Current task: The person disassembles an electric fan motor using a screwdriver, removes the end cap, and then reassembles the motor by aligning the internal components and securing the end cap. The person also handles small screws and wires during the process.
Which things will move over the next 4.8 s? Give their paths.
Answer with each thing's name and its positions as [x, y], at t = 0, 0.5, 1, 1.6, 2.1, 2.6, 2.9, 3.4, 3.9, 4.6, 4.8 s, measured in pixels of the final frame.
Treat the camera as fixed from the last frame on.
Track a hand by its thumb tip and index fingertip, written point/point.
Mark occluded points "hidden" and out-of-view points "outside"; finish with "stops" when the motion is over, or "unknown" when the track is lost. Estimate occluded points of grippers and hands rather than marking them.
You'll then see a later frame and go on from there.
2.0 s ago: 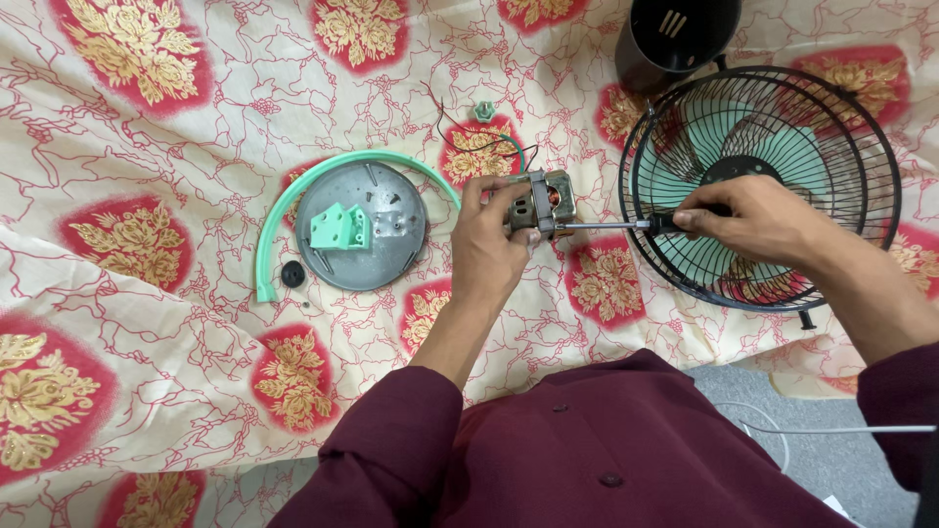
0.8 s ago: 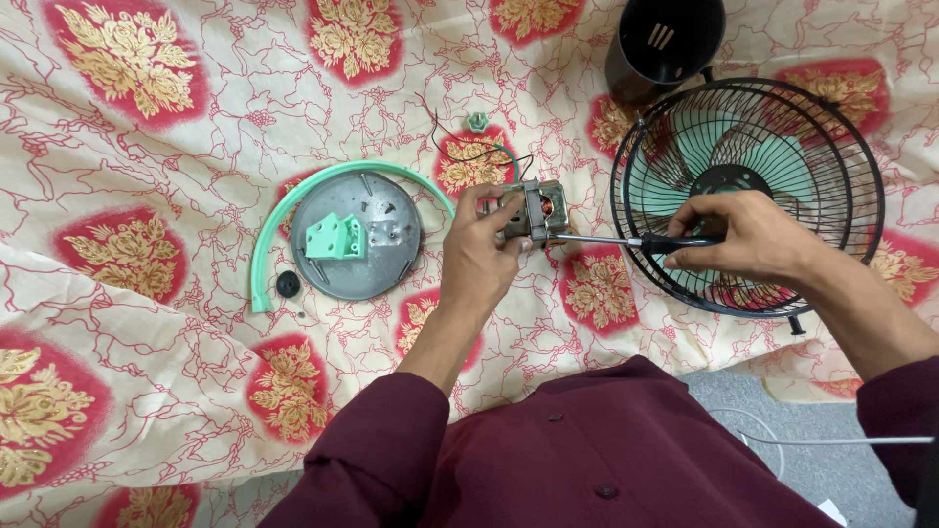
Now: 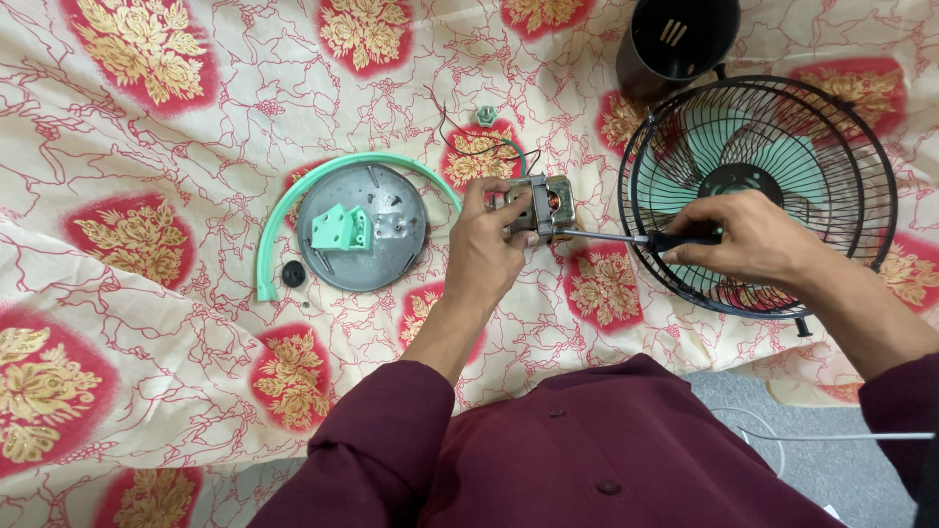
black-handled screwdriver: [651, 241] [652, 240] [649, 232] [650, 235] [648, 228] [645, 231] [647, 237] [649, 240] [646, 221] [661, 236] [661, 243]
right hand: [664, 263]/[672, 237] [664, 268]/[671, 223] [664, 242]/[667, 229] [660, 234]/[676, 240] [663, 244]/[648, 214] [665, 242]/[654, 223] [667, 246]/[665, 238] [656, 275]/[646, 236] [655, 235]/[660, 216] [658, 233]/[669, 256] [653, 240]/[681, 270]

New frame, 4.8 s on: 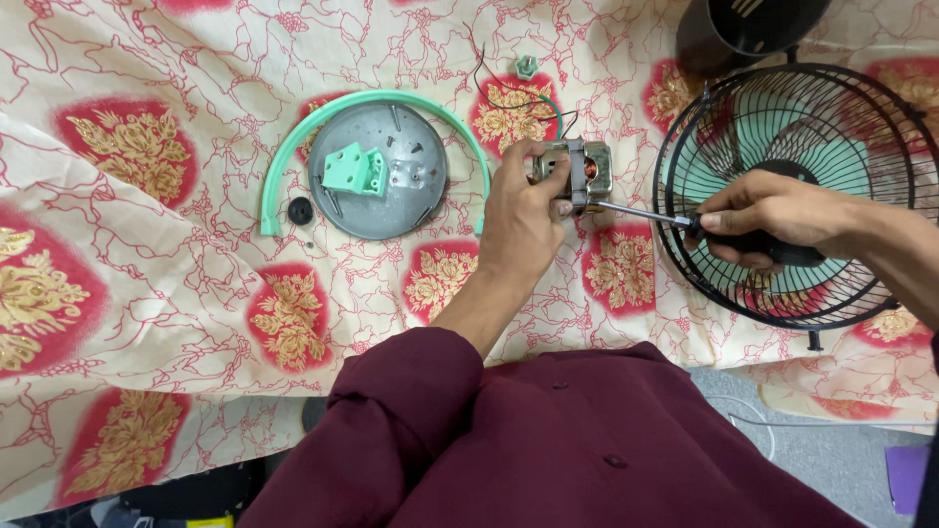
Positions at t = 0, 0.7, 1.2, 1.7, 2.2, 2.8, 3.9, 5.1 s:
black-handled screwdriver: [701, 227] [758, 196] [772, 211] [768, 219] [778, 225] stops
metal fan motor with wires: [575, 172] [570, 184] [570, 167] [551, 122] [584, 172] [573, 176] [637, 106] [585, 152]
left hand: [549, 206]/[566, 160] [568, 241]/[562, 131] [576, 200]/[553, 116] [521, 89]/[541, 123] [571, 159]/[558, 137] [577, 175]/[538, 131] [563, 200]/[559, 196] [516, 238]/[518, 161]
right hand: [692, 224]/[715, 259] [763, 224]/[778, 197] [796, 231]/[789, 202] [741, 187]/[772, 119] [597, 235]/[589, 115] [571, 224]/[583, 129] [603, 158]/[674, 83] [583, 203]/[600, 111]

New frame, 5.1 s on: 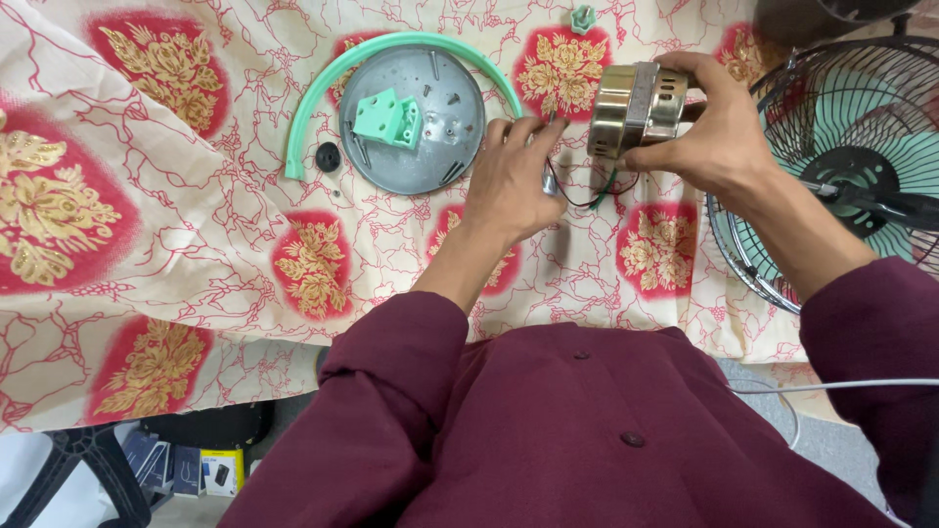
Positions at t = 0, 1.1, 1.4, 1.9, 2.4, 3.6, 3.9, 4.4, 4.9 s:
black-handled screwdriver: [848, 195] [848, 195] [848, 195] [842, 196] [806, 182] [742, 175] [742, 174] [744, 177] [750, 160]
metal fan motor with wires: [638, 110] [645, 125] [629, 134] [612, 135] stops
left hand: [552, 199]/[564, 115] [637, 171]/[644, 62] [610, 189]/[622, 85] [595, 189]/[605, 86] [597, 169]/[605, 86] [595, 166]/[603, 86] [595, 166]/[603, 86] [596, 166]/[606, 89] [593, 173]/[608, 88]
right hand: [629, 166]/[661, 66] [631, 188]/[661, 71] [625, 195]/[644, 86] [877, 230]/[874, 188] [841, 208]/[835, 175] [767, 201]/[762, 169] [768, 202]/[761, 165] [819, 143]/[787, 191] [845, 144]/[824, 137]

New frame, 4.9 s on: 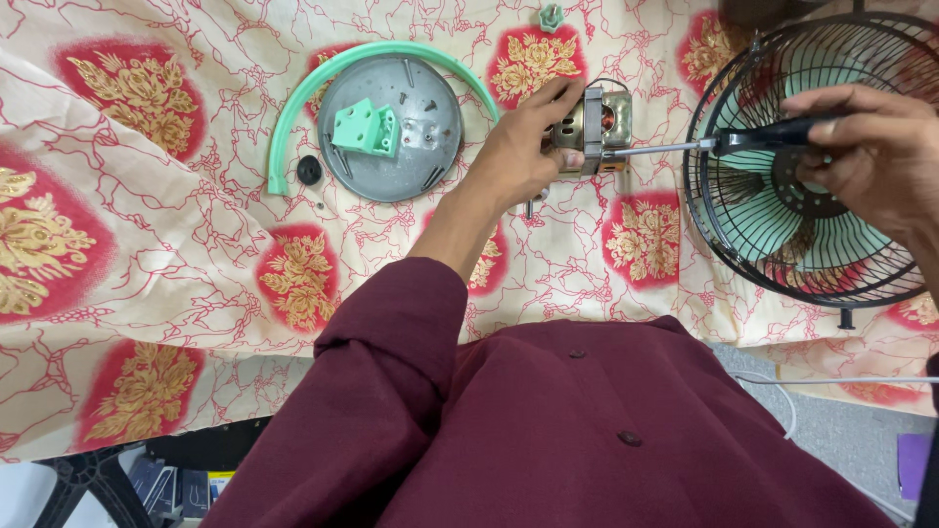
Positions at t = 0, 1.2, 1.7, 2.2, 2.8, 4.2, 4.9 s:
black-handled screwdriver: [728, 141] [737, 154] [741, 145] [748, 130] [741, 135] [742, 141] [744, 143]
left hand: [575, 166]/[583, 80] [573, 164]/[582, 80] [567, 164]/[584, 82] [575, 171]/[584, 82] [576, 167]/[586, 81] [573, 140]/[585, 82] [579, 130]/[575, 63]
right hand: [821, 119]/[800, 113] [846, 113]/[806, 113] [844, 112]/[811, 101] [854, 98]/[812, 101] [893, 78]/[825, 109] [837, 111]/[810, 120] [838, 115]/[815, 119]

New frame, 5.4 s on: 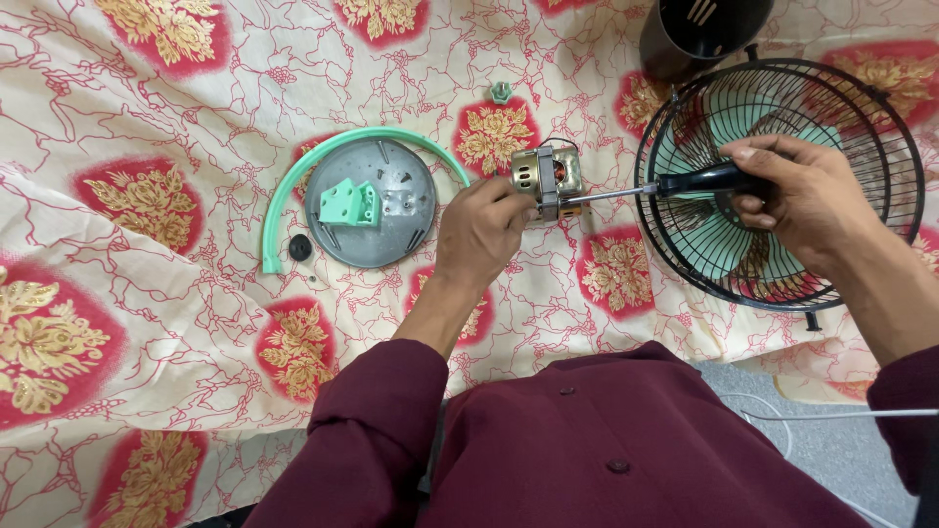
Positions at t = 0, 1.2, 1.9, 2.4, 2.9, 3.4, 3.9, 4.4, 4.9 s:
black-handled screwdriver: [669, 183] [669, 184] [666, 185] [663, 187] [660, 185] [656, 189] [666, 190] [741, 182] [631, 239]
left hand: [528, 208]/[529, 205] [532, 201]/[533, 177] [534, 209]/[532, 180] [537, 214]/[531, 187] [531, 216]/[526, 201] [521, 207]/[514, 203] [527, 202]/[519, 203] [529, 197]/[525, 195] [529, 196]/[526, 194]
right hand: [743, 151]/[729, 155] [743, 154]/[728, 156] [739, 155]/[723, 161] [735, 155]/[721, 160] [735, 154]/[718, 157] [726, 160]/[715, 162] [731, 191]/[738, 163] [775, 81]/[753, 98] [559, 205]/[584, 207]

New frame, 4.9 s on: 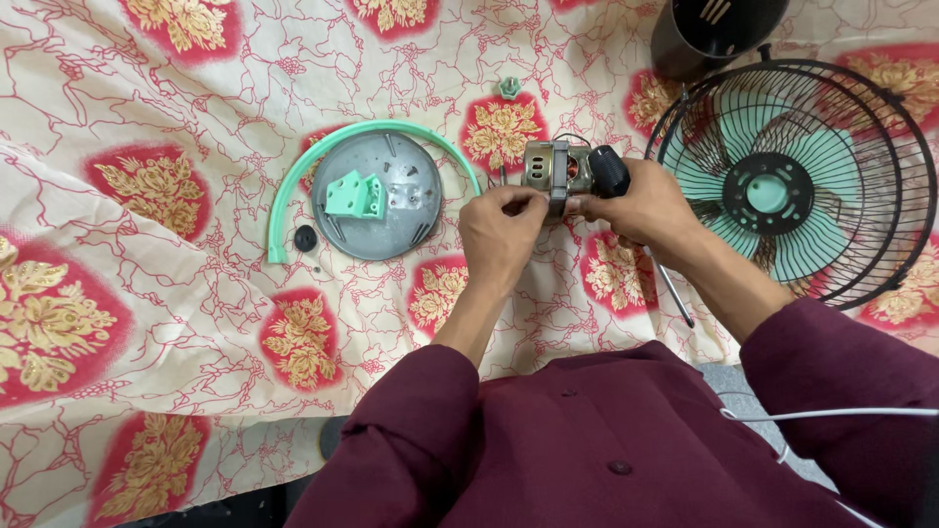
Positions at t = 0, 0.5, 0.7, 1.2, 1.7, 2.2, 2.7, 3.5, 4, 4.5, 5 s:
black-handled screwdriver: [643, 241] [635, 243] [633, 241] [630, 242] [629, 243] [627, 238] [628, 238] [615, 245] [609, 243] stops
right hand: [571, 205]/[596, 207] [574, 200]/[591, 201] [574, 203]/[589, 198] [571, 206]/[585, 199] [574, 199]/[585, 201] [572, 186]/[582, 198] [572, 188]/[585, 199] [568, 200]/[580, 199] [570, 198]/[574, 198] [570, 194]/[575, 197] [569, 180]/[577, 192]

